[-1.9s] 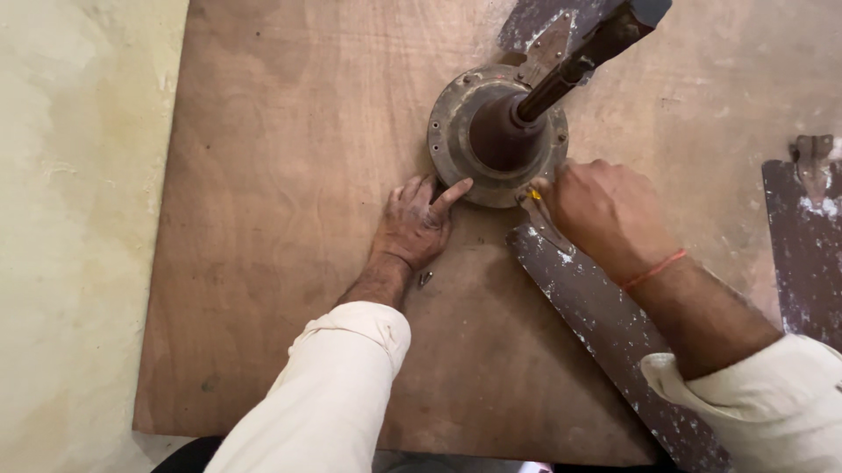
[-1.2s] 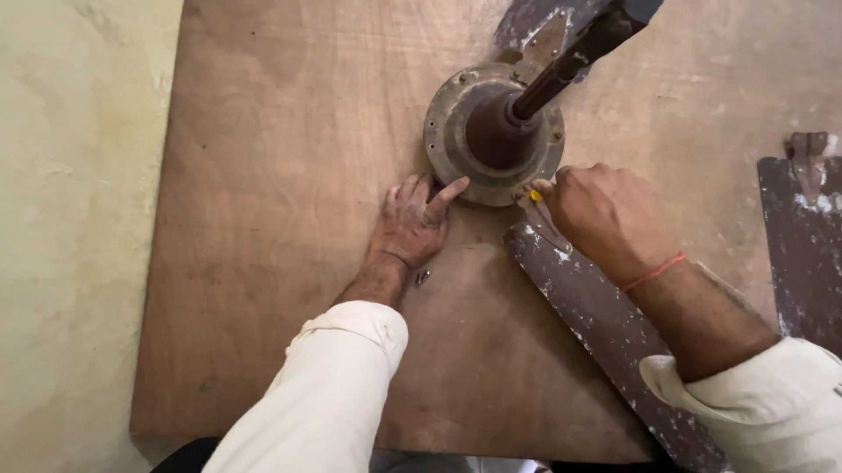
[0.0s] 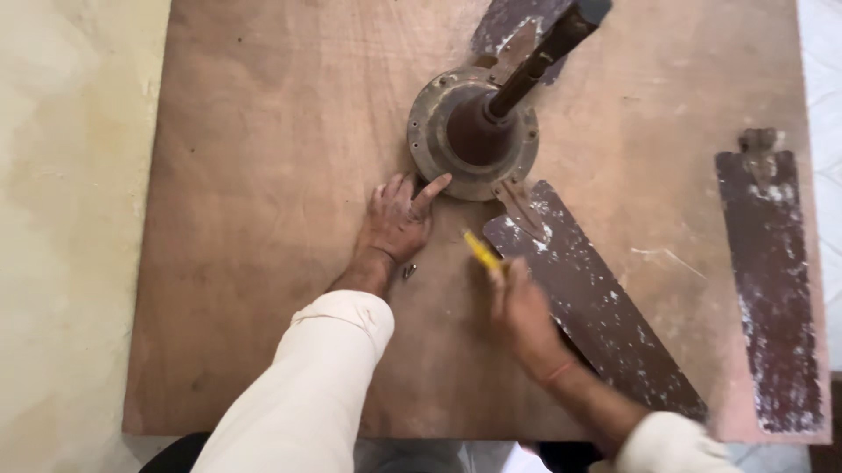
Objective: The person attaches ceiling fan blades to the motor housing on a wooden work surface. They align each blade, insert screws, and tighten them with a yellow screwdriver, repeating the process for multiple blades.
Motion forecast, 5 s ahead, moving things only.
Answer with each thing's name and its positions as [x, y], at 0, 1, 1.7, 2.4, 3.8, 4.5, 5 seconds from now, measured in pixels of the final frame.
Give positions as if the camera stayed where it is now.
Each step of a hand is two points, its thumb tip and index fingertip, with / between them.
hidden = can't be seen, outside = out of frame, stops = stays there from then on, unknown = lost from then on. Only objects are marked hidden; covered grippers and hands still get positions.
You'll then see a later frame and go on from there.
ceiling fan motor with downrod and attached blades: [474, 133] [477, 130] [469, 130] [479, 125] [513, 110] stops
yellow screwdriver: [483, 254] [474, 291] stops
left hand: [426, 208]/[447, 171] [449, 61]/[434, 74] [405, 95]/[402, 104] [439, 126]/[398, 125] [478, 136]/[430, 114] [482, 162]/[471, 120] [463, 155]/[459, 134]
right hand: [491, 269]/[500, 263] [477, 299]/[484, 294] [478, 296]/[484, 290] [478, 294]/[486, 285] [471, 296]/[480, 286] [470, 294]/[476, 274] [474, 296]/[480, 278]

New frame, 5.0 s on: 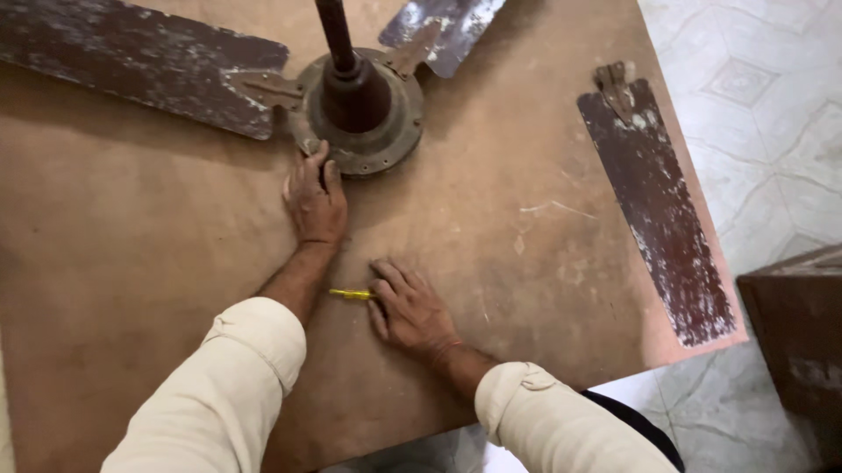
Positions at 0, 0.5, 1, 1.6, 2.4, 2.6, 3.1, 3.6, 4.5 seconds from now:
ceiling fan motor with downrod and attached blades: [355, 112] [367, 113] [373, 113] stops
small metal screw: [303, 296] [303, 296] [303, 296] [303, 296] [303, 296] [303, 296] [290, 298] [320, 279] [371, 247]
small metal screw: [298, 302] [298, 302] [298, 302] [298, 302] [298, 302] [298, 302] [287, 303] [304, 287] [340, 254]
left hand: [334, 166]/[325, 146] [349, 158]/[307, 142] [366, 158]/[351, 144] [400, 163]/[391, 163] [347, 204]/[331, 166] [309, 257]/[285, 239] [295, 296]/[294, 287] [369, 223]/[369, 216] [324, 255]/[308, 240]
right hand: [373, 305]/[374, 285] [375, 307]/[377, 289] [377, 310]/[377, 292] [374, 310]/[374, 288] [369, 316]/[371, 292] [371, 316]/[372, 292] [367, 316]/[367, 289] [364, 321]/[369, 302] [363, 319]/[368, 301]

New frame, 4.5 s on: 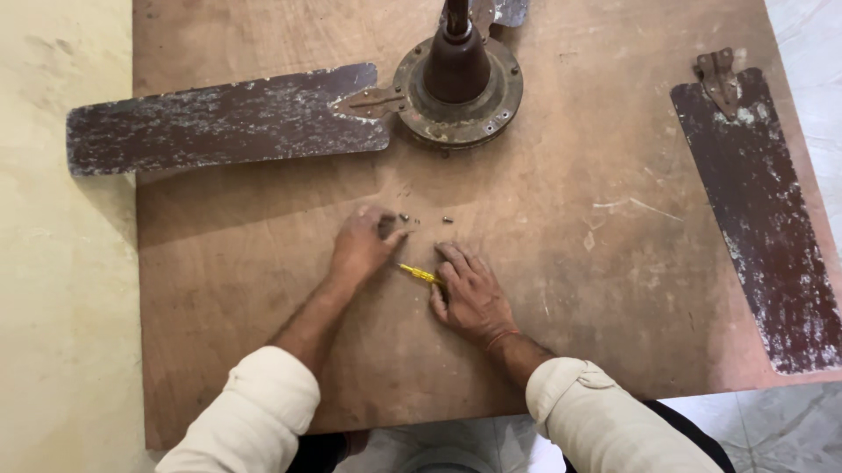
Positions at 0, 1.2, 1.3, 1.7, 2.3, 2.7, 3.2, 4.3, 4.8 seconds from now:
left hand: [402, 229]/[389, 216] [413, 197]/[410, 167] [418, 189]/[414, 152] [423, 181]/[416, 141] [425, 180]/[414, 139] [428, 180]/[414, 139] [433, 177]/[418, 135] [429, 180]/[443, 140] [428, 180]/[442, 140]
right hand: [436, 289]/[441, 272] [433, 291]/[435, 267] [434, 290]/[434, 265] [434, 290]/[437, 256] [512, 73]/[491, 84] [521, 91]/[507, 101] [524, 100]/[515, 116] [736, 172]/[828, 135] [733, 175]/[800, 125]

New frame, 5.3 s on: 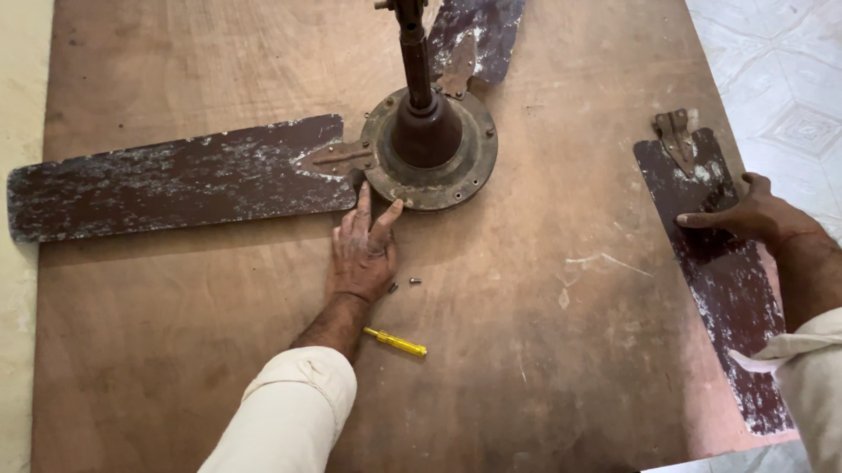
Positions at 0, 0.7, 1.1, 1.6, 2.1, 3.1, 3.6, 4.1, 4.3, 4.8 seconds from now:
worn brown fan blade: [716, 272] [717, 272] [685, 249] [611, 264] [574, 276] [521, 297] stops
right hand: [684, 221]/[756, 183] [675, 217]/[747, 168] [652, 131]/[686, 124] [547, 189]/[567, 160] [478, 206]/[497, 179] [469, 215]/[477, 186] stops

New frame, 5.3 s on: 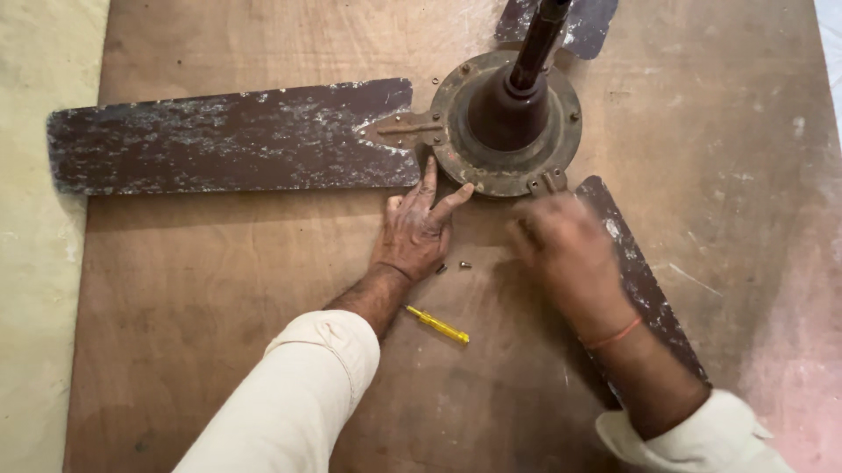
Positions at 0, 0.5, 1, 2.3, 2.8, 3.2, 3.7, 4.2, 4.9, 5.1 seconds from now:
worn brown fan blade: [634, 297] [634, 297] [598, 298] stops
left hand: [445, 218]/[473, 184] [444, 219]/[472, 183] [435, 219]/[468, 181] [507, 197]/[536, 161] [506, 202]/[535, 171] [505, 204]/[536, 173] [507, 200]/[544, 175] [505, 205]/[538, 182] stops
right hand: [514, 230]/[520, 216] [477, 270]/[474, 260] [624, 203]/[625, 194] [618, 193]/[620, 187] [621, 190]/[622, 183] [620, 193]/[621, 187] [621, 193]/[623, 185] [620, 192]/[623, 185] [622, 189]/[623, 182] [608, 167]/[608, 157]

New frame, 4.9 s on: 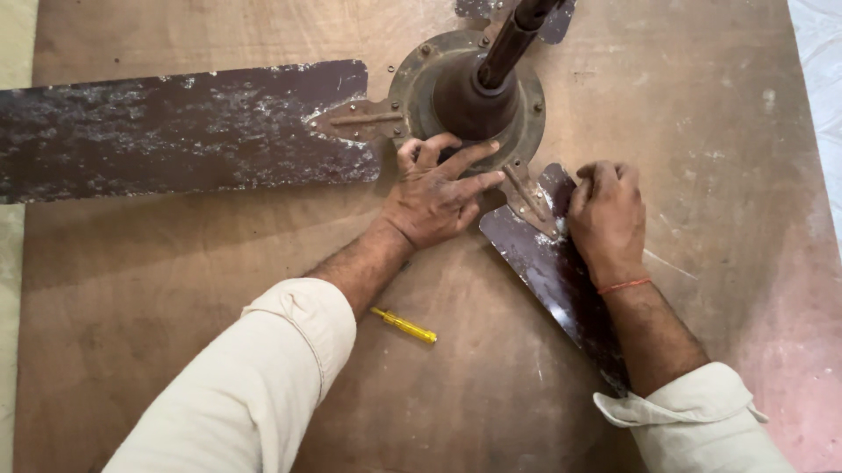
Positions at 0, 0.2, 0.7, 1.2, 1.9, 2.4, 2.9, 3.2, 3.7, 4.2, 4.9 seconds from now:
small metal screw: [404, 267] [404, 267] [404, 267] [404, 267] [404, 267] [404, 267] [404, 267] [404, 267] [404, 267] [404, 267] [481, 233]
right hand: [585, 181]/[586, 174] [569, 160]/[568, 150] [530, 158]/[523, 151] [526, 166]/[517, 155] [519, 172]/[519, 157] [520, 168]/[516, 157] [513, 165]/[528, 162] [515, 173]/[524, 149] [518, 166]/[524, 159] [438, 277]/[423, 265] [488, 238]/[485, 229]

